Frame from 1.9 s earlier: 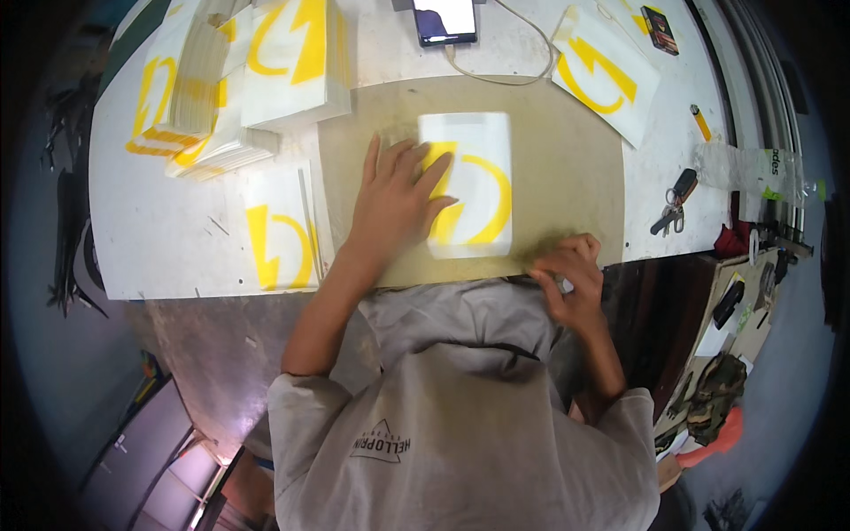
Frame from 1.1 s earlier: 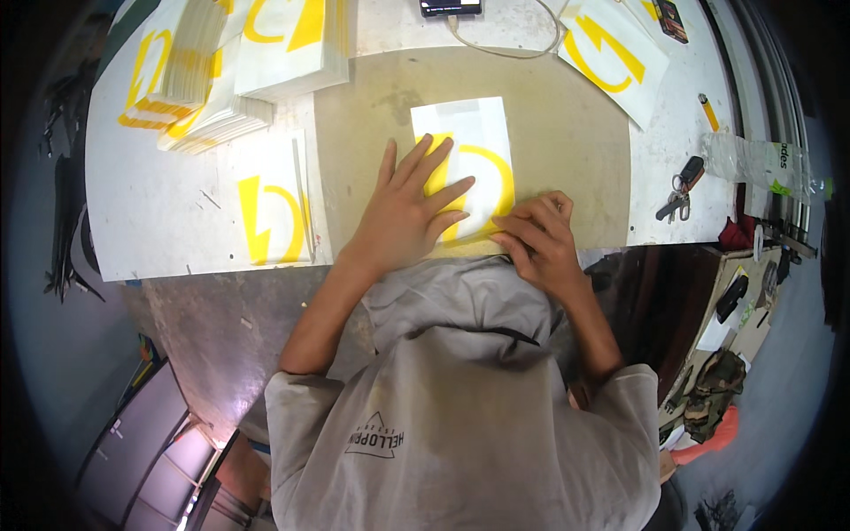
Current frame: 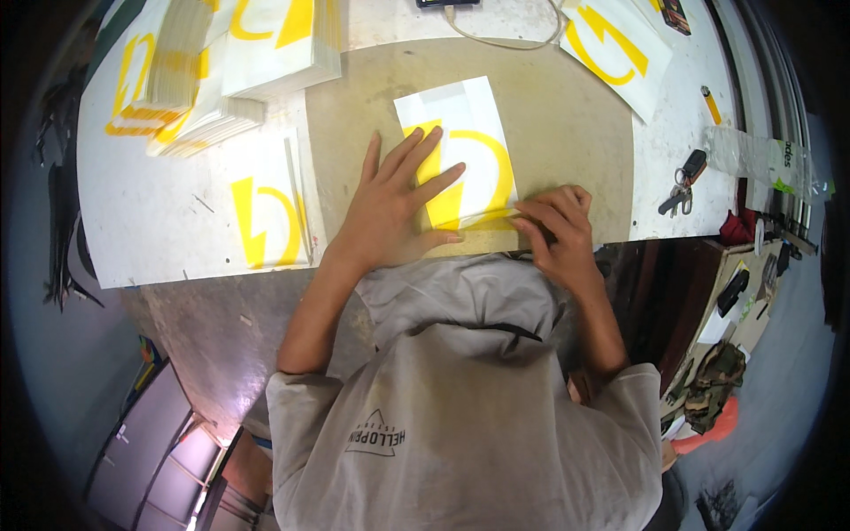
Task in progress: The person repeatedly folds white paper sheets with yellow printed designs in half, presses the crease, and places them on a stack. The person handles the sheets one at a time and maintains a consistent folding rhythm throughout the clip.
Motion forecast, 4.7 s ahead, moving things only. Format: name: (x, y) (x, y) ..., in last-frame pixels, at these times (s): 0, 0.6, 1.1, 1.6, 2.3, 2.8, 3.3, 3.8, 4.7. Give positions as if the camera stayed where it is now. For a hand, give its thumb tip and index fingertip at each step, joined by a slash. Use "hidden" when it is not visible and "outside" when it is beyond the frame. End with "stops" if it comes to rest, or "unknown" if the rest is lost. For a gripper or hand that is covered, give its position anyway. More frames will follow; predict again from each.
white paper bag with yellow logo: (456, 157) (454, 152) (448, 144) (432, 151) (431, 153) (444, 159) (281, 178) (277, 205) (271, 186)
translucent yellow plastic strip: (491, 216) (516, 222) (505, 183) (538, 189) (500, 212) (560, 168) (548, 180) (564, 182) (605, 183)
left hand: (453, 235)/(463, 168) (471, 234)/(492, 201) (463, 217)/(487, 181) (457, 213)/(488, 184) (449, 203)/(485, 182) (487, 229)/(477, 205) (287, 266)/(291, 255) (289, 279)/(286, 259) (287, 272)/(288, 249)
right hand: (518, 223)/(518, 208) (541, 239)/(533, 232) (529, 188)/(525, 172) (551, 212)/(559, 192) (509, 232)/(515, 212) (578, 185)/(589, 170) (581, 182)/(592, 168) (602, 172)/(613, 164) (617, 97)/(635, 76)

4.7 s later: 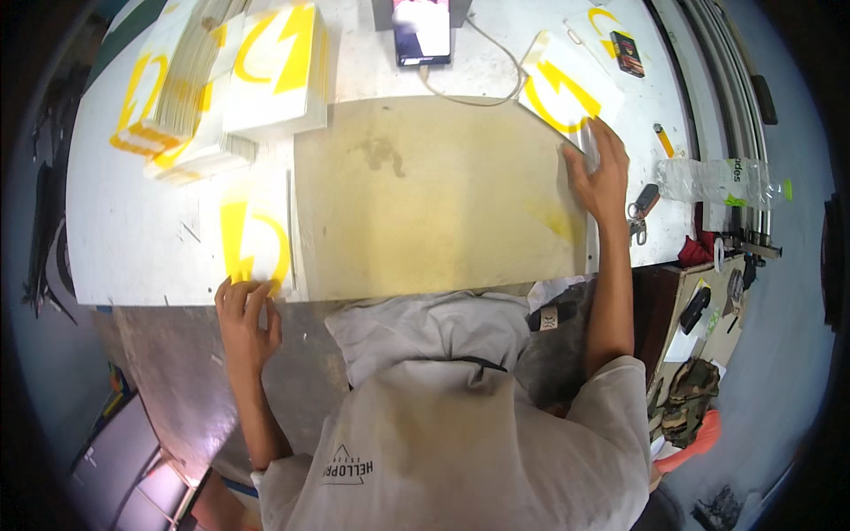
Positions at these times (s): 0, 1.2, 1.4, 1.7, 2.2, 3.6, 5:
white paper bag with yellow logo: (568, 93) (437, 226) (441, 236) (424, 230) (418, 235) (422, 183) (424, 204)
left hand: (266, 306)/(268, 284) (351, 202)/(377, 200) (356, 205)/(381, 205) (348, 216)/(361, 209) (359, 235)/(348, 216) (423, 246)/(427, 217) (442, 292)/(425, 242)
right hand: (571, 145)/(588, 123) (505, 207)/(503, 208) (518, 219)/(512, 212) (489, 228)/(461, 213) (481, 198)/(449, 206) (475, 211)/(498, 172) (474, 279)/(477, 261)

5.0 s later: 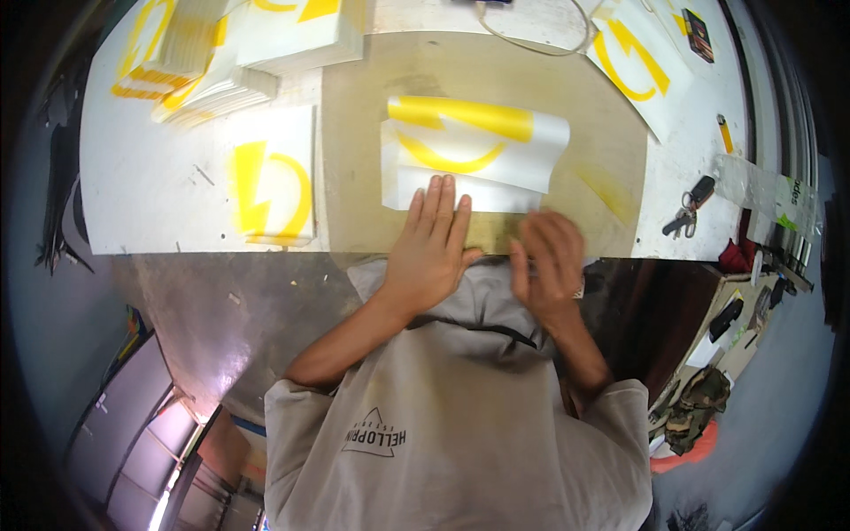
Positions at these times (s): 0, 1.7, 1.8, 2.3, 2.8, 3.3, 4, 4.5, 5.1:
white paper bag with yellow logo: (471, 154) (463, 147) (465, 148) (470, 147) (468, 157) (466, 159) (466, 173) stops
left hand: (478, 252)/(466, 196) (434, 224)/(413, 86) (437, 222)/(410, 86) (449, 220)/(434, 89) (425, 195)/(423, 153) (410, 187)/(415, 156) (425, 228)/(440, 204) (443, 237)/(450, 201) (445, 238)/(450, 201)
right hand: (516, 244)/(523, 225) (473, 144)/(501, 75) (514, 148)/(551, 92) (522, 223)/(541, 175) (514, 189)/(509, 166) (524, 194)/(502, 174) (516, 228)/(506, 213) (499, 234)/(501, 217) (499, 236)/(501, 217)

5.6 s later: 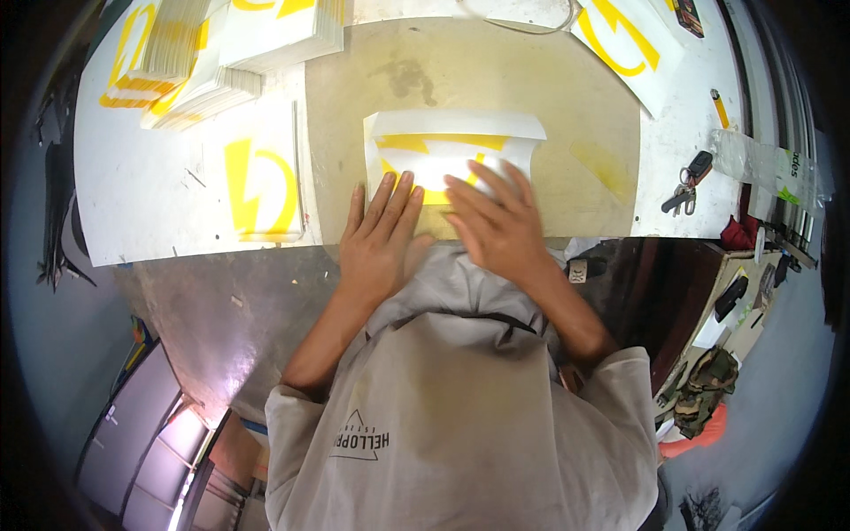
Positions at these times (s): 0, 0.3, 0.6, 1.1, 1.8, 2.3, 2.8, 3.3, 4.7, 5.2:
white paper bag with yellow logo: (452, 157) (452, 155) (447, 156) (450, 152) (463, 164) (454, 165) (471, 134) (474, 140) (463, 153) (445, 124)
translucent yellow plastic strip: (603, 170) (603, 170) (603, 170) (603, 170) (599, 163) (540, 148) (563, 162) (487, 163) (486, 211) (481, 216)
left hand: (426, 234)/(419, 189) (431, 210)/(420, 181) (438, 196)/(429, 146) (435, 202)/(421, 121) (451, 206)/(426, 136) (452, 209)/(422, 132) (448, 183)/(417, 134) (441, 135)/(454, 108) (456, 226)/(463, 160) (447, 184)/(443, 130)
right hand: (455, 218)/(454, 198) (511, 201)/(513, 189) (491, 163)/(475, 150) (440, 178)/(428, 138) (611, 189)/(629, 185) (532, 184)/(540, 181) (564, 179)/(578, 168) (507, 187)/(508, 176) (515, 211)/(505, 192) (497, 246)/(492, 216)

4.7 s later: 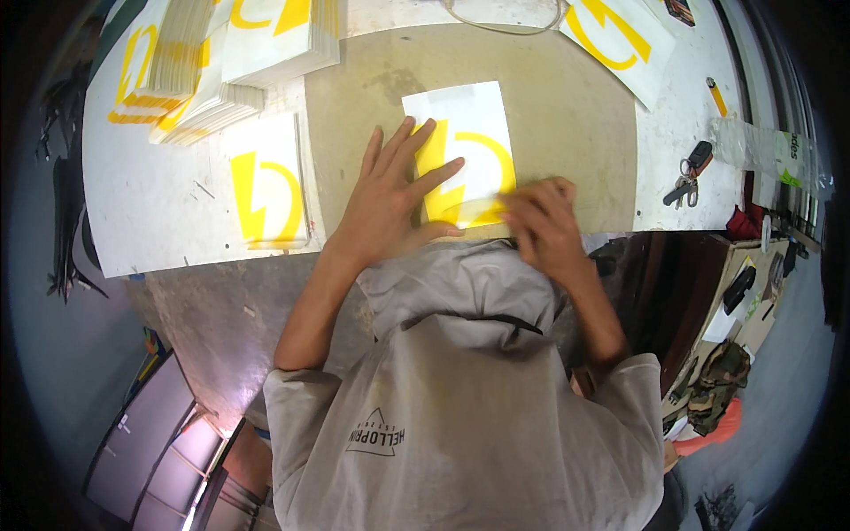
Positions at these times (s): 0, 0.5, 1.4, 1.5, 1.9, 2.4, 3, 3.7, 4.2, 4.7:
white paper bag with yellow logo: (460, 157) (442, 130) (246, 156) (216, 163) (263, 189) (257, 178) stops
white paper bag with yellow logo: (616, 36) (616, 36) (616, 36) (616, 36) (613, 26) (424, 172) (453, 189) (455, 178) (444, 126) (433, 124)
translucent yellow plastic strip: (475, 210) (471, 215) (577, 166) stops
left hand: (457, 228)/(461, 164) (447, 188)/(440, 135) (285, 243)/(268, 240) (282, 242)/(281, 229) (280, 258)/(282, 237) (383, 182)/(395, 157) (369, 179)/(389, 168) (407, 170)/(425, 179) (420, 174)/(391, 124) (436, 187)/(443, 155)
right hand: (515, 212)/(504, 193) (499, 247)/(492, 217) (610, 87)/(625, 65) (611, 79)/(618, 58) (634, 84)/(631, 67) (506, 230)/(502, 194) (555, 179)/(557, 176) (525, 157)/(502, 157) (513, 163)/(520, 132) (523, 148)/(539, 119)

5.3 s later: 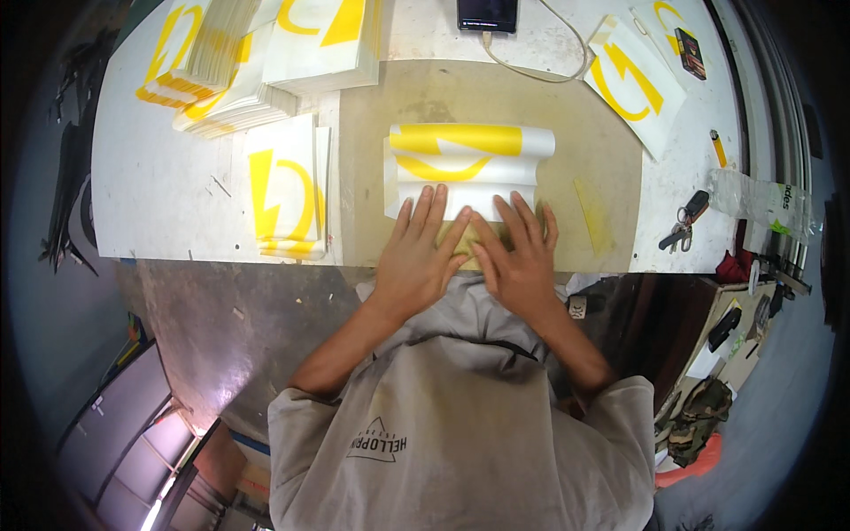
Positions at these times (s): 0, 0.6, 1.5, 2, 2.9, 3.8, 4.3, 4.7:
white paper bag with yellow logo: (465, 173) (466, 158) (459, 154) (467, 158) (463, 190) (463, 188) (464, 188) (457, 187)
left hand: (462, 257)/(462, 206) (482, 254)/(471, 212) (440, 228)/(418, 99) (454, 215)/(453, 158) (443, 247)/(446, 230) (445, 237)/(431, 223) (446, 230)/(442, 165) unknown
right hand: (479, 246)/(480, 218) (431, 185)/(421, 152) (459, 155)/(478, 92) (512, 201)/(503, 165) (502, 243)/(502, 228) (515, 232)/(525, 222) (508, 191)/(494, 161) (447, 207)/(448, 161)

